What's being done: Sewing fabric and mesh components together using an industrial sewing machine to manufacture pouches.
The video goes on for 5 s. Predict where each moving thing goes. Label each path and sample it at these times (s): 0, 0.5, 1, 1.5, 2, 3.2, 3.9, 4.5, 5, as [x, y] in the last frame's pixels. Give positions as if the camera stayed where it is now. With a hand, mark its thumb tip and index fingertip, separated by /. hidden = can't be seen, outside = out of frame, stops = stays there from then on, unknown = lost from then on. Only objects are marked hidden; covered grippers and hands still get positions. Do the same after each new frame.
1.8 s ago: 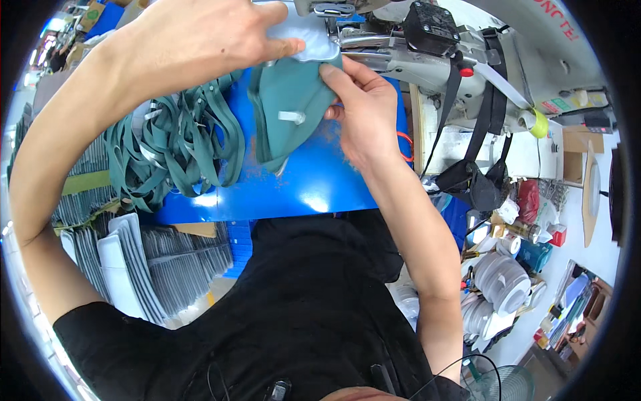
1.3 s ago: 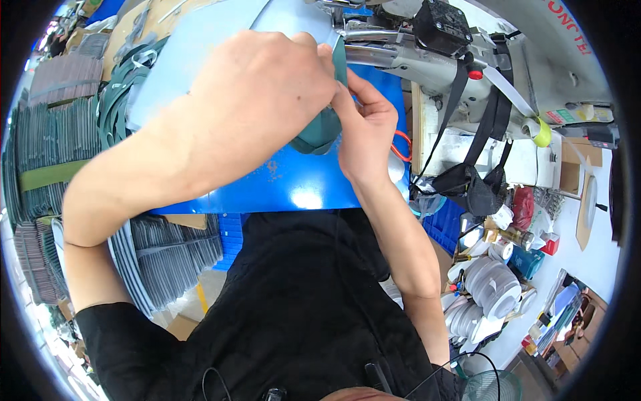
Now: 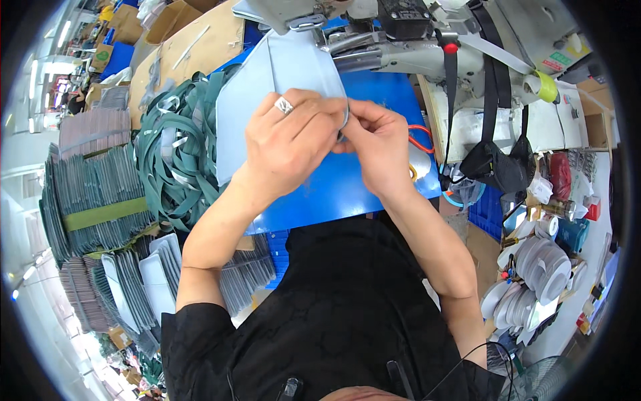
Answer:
light blue and green fabric pouch: [277, 82] [308, 57] [278, 86] [286, 94] [268, 108] [291, 111] [280, 109] [260, 41] [268, 64]
left hand: [330, 125]/[329, 119] [324, 103]/[330, 94] [313, 136]/[330, 112] [251, 96]/[293, 48] [248, 71]/[303, 54] [348, 132]/[335, 94] [338, 163]/[347, 149] [301, 90]/[321, 64] [236, 96]/[300, 67]
right hand: [337, 113]/[330, 105] [326, 61]/[323, 65] [316, 78]/[324, 69] [318, 83]/[312, 61] [326, 75]/[325, 65] [369, 174]/[364, 144] [351, 148]/[341, 132] [322, 72]/[318, 65] [315, 73]/[316, 64]

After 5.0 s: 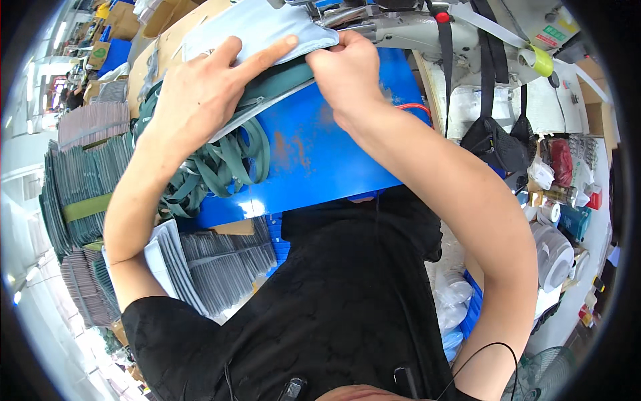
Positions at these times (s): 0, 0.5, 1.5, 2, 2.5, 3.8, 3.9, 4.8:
light blue and green fabric pouch: [262, 42] [276, 41] [242, 78] [299, 69] [237, 64] [263, 35] [268, 28] [248, 109]
left hand: [232, 74]/[294, 42] [241, 60]/[288, 45] [319, 80]/[320, 51] [330, 124]/[331, 85] [317, 88]/[326, 70] [262, 57]/[302, 42] [265, 50]/[304, 35] [324, 72]/[322, 44]
right hand: [310, 50]/[311, 42] [323, 67]/[321, 52] [324, 56]/[319, 48] [354, 116]/[347, 94] [327, 76]/[317, 68] [318, 61]/[320, 46] [315, 50]/[320, 42] [323, 48]/[321, 45]

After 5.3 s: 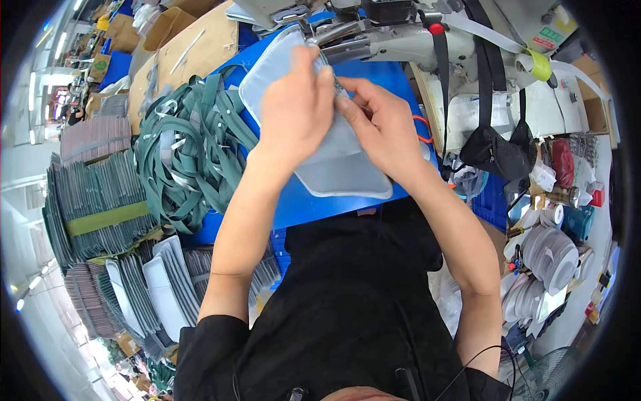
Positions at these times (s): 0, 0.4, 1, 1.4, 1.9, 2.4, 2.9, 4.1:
light blue and green fabric pouch: [322, 145] [294, 133] [275, 121] [276, 125] [264, 109] [259, 73] [263, 77] [249, 119]
scissors with red and yellow handles: [422, 126] [422, 126] [422, 126] [422, 126] [422, 126] [422, 126] [422, 126] [287, 116]
left hand: [322, 76]/[311, 62] [229, 142]/[223, 126] [215, 132]/[205, 110] [220, 140]/[211, 115] [215, 133]/[200, 105] [206, 86]/[197, 67] [206, 91]/[201, 73] [218, 142]/[212, 125]
right hand: [344, 107]/[341, 88] [341, 98]/[324, 83] [437, 30]/[422, 34] [344, 129]/[344, 109] [344, 106]/[324, 86] [422, 56]/[417, 47] unknown

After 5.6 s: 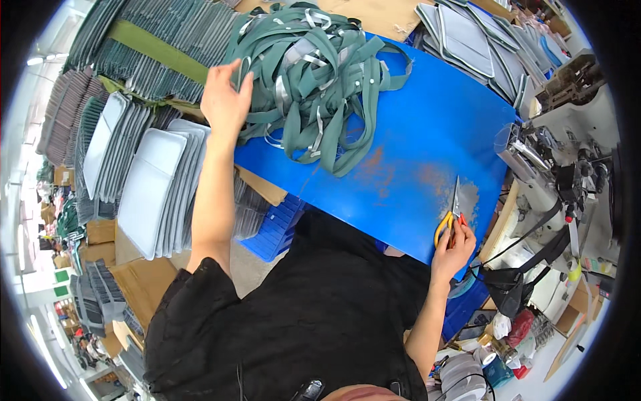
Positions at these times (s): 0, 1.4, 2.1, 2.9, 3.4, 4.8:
scissors with red and yellow handles: [453, 215] [462, 240] stops
green zipper strip loop: hidden [436, 205] [386, 195] [380, 232] [374, 259] [449, 205]
light blue panel with mesh pocket: hidden hidden outside [405, 156] [406, 244] [417, 229]
left hand: [249, 75]/[240, 63] [367, 238]/[370, 235] outside/[117, 2] [425, 271]/[431, 255] [413, 208]/[421, 197] [433, 170]/[429, 156]
right hand: [448, 232]/[458, 221] [479, 147]/[461, 146] [425, 182]/[426, 162] [437, 185]/[431, 175] [428, 225]/[428, 224] [440, 235]/[443, 228]

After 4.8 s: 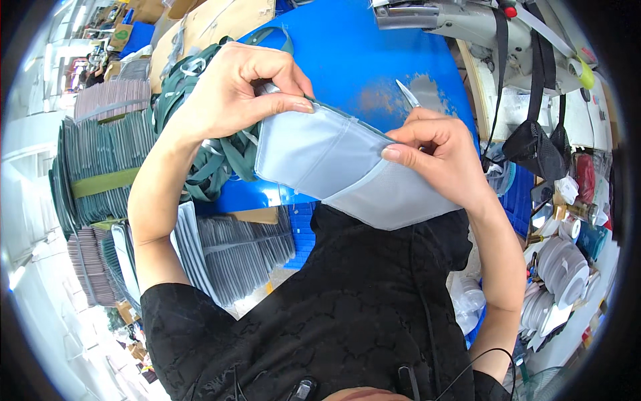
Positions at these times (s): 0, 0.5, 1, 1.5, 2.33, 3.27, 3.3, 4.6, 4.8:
green zipper strip loop: [361, 122] [360, 70] hidden hidden [400, 117] [379, 53] [377, 54] [382, 80] [378, 59]
light blue panel with mesh pocket: [346, 170] [348, 124] [339, 88] [336, 76] [335, 34] outside outside [343, 8] outside
left hand: [306, 110]/[288, 104] [314, 49]/[299, 42] outside outside [307, 101]/[367, 65] [320, 31]/[360, 7] [327, 35]/[363, 9] [295, 42]/[353, 22] [301, 26]/[345, 5]
right hand: [385, 156]/[387, 145] [386, 111]/[375, 102] [379, 46]/[369, 43] [380, 24]/[376, 26] [396, 77]/[385, 65] [376, 32]/[368, 25] [376, 32]/[368, 25] [385, 41]/[375, 29] [378, 35]/[374, 29]

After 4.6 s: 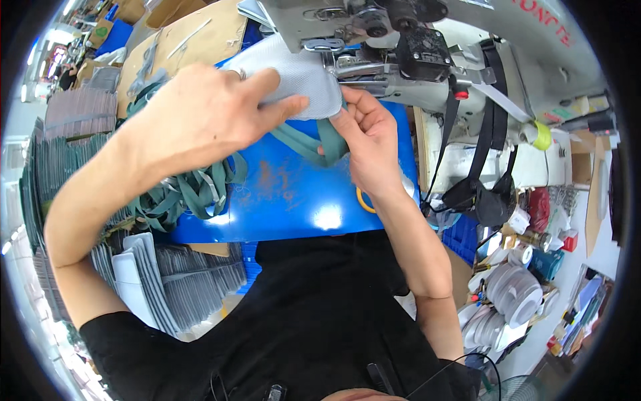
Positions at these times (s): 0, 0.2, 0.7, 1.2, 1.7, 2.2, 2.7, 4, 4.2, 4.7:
green zipper strip loop: [325, 145] [324, 124] [331, 150] [335, 127] [330, 218] [309, 163] [324, 140] [325, 102] [325, 98] [335, 119]
light blue panel with mesh pocket: [295, 80] [290, 60] [266, 84] [307, 142] [276, 128] [294, 81] [265, 52] [291, 129] [301, 111] [297, 111]
left hand: [247, 114]/[302, 96] [254, 95]/[300, 73] [302, 122]/[322, 89] [310, 225]/[319, 183] [252, 206]/[314, 182] [251, 121]/[305, 102] [271, 106]/[313, 77] [273, 153]/[285, 117] [290, 150]/[300, 122] [289, 174]/[323, 148]
right hand: [333, 108]/[327, 91] [328, 100]/[326, 92] [326, 102]/[325, 88] [328, 141]/[324, 120] [342, 185]/[339, 155] [330, 122]/[327, 98] [329, 98]/[327, 88] [327, 162]/[351, 163] [325, 170]/[338, 157] [339, 156]/[345, 128]

